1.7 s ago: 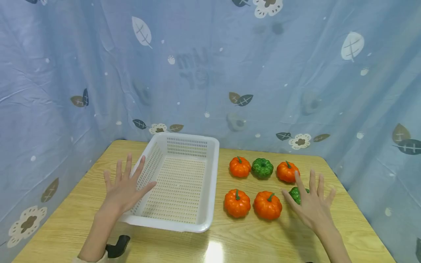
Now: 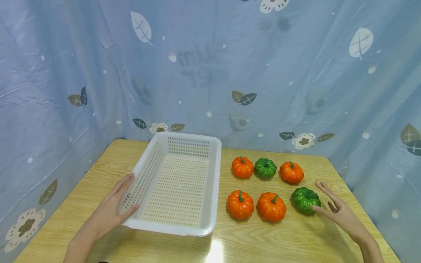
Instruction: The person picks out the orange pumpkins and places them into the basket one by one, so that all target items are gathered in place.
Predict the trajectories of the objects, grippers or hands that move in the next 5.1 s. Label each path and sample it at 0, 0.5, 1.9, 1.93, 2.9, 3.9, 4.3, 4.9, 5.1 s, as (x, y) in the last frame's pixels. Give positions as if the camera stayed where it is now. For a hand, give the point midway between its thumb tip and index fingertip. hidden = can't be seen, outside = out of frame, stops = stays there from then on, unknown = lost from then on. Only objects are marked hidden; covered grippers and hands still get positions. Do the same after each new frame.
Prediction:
orange pumpkin: (271, 207) (271, 207) (271, 215) (271, 215) (271, 216) (281, 211) (282, 210) (274, 198) (271, 194)
right hand: (319, 194) (314, 194) (277, 204) (277, 205) (271, 214) (278, 208) (279, 206) (270, 195) (266, 190)

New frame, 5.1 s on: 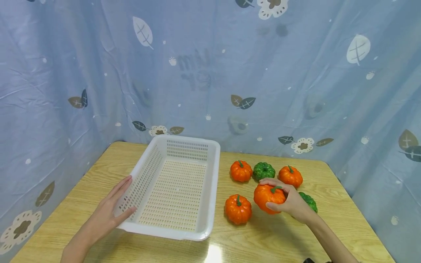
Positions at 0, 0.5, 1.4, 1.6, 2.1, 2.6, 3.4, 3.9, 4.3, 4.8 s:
orange pumpkin: (270, 198) (257, 184) (226, 167) (221, 163) (206, 151) (189, 140) (169, 143) (167, 149) (167, 155) (167, 162)
right hand: (265, 194) (253, 182) (221, 164) (216, 160) (201, 147) (184, 136) (165, 138) (163, 146) (162, 154) (162, 162)

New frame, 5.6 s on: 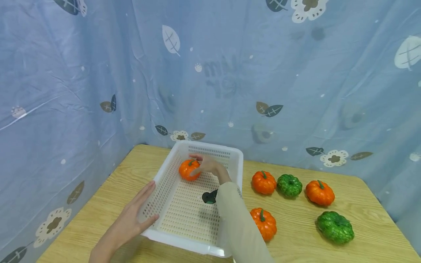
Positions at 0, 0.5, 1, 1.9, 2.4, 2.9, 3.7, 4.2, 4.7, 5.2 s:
right hand: (190, 165) (190, 165) (195, 158) (223, 140) (246, 164) (257, 196) (276, 211) (269, 214) (261, 221) (255, 226)

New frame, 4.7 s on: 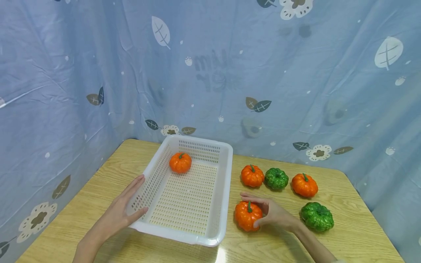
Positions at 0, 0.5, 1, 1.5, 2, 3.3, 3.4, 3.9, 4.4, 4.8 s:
orange pumpkin: (249, 216) (247, 217) (249, 214) (254, 209) (252, 205) (199, 189) (195, 189) (183, 190) (170, 192) (167, 198)
right hand: (249, 213) (243, 218) (245, 215) (249, 208) (247, 203) (191, 188) (188, 188) (176, 189) (163, 192) (161, 200)

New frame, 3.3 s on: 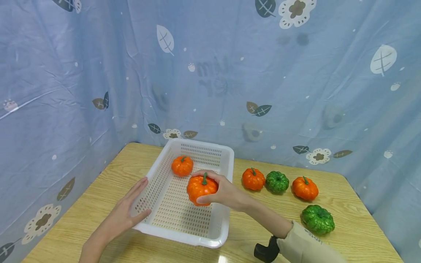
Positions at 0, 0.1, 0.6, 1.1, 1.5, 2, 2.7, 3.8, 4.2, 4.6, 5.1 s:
orange pumpkin: (202, 190) (198, 190) (186, 191) (174, 194) (170, 199) (165, 204) (165, 207) (164, 212) stops
right hand: (194, 189) (191, 189) (179, 190) (166, 193) (164, 201) (159, 208) (161, 210) (163, 209) (162, 205) (183, 194) (222, 182)

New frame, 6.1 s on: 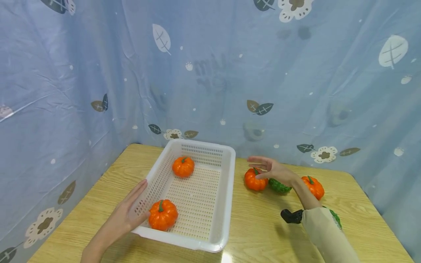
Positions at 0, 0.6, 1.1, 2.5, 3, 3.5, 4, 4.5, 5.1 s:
orange pumpkin: (255, 180) (253, 185) (251, 195) (251, 205) (254, 201) (249, 191) (230, 180) (208, 182) (195, 198)
right hand: (254, 168) (251, 168) (251, 179) (249, 204) (251, 198) (246, 189) (229, 179) (207, 182) (191, 199)

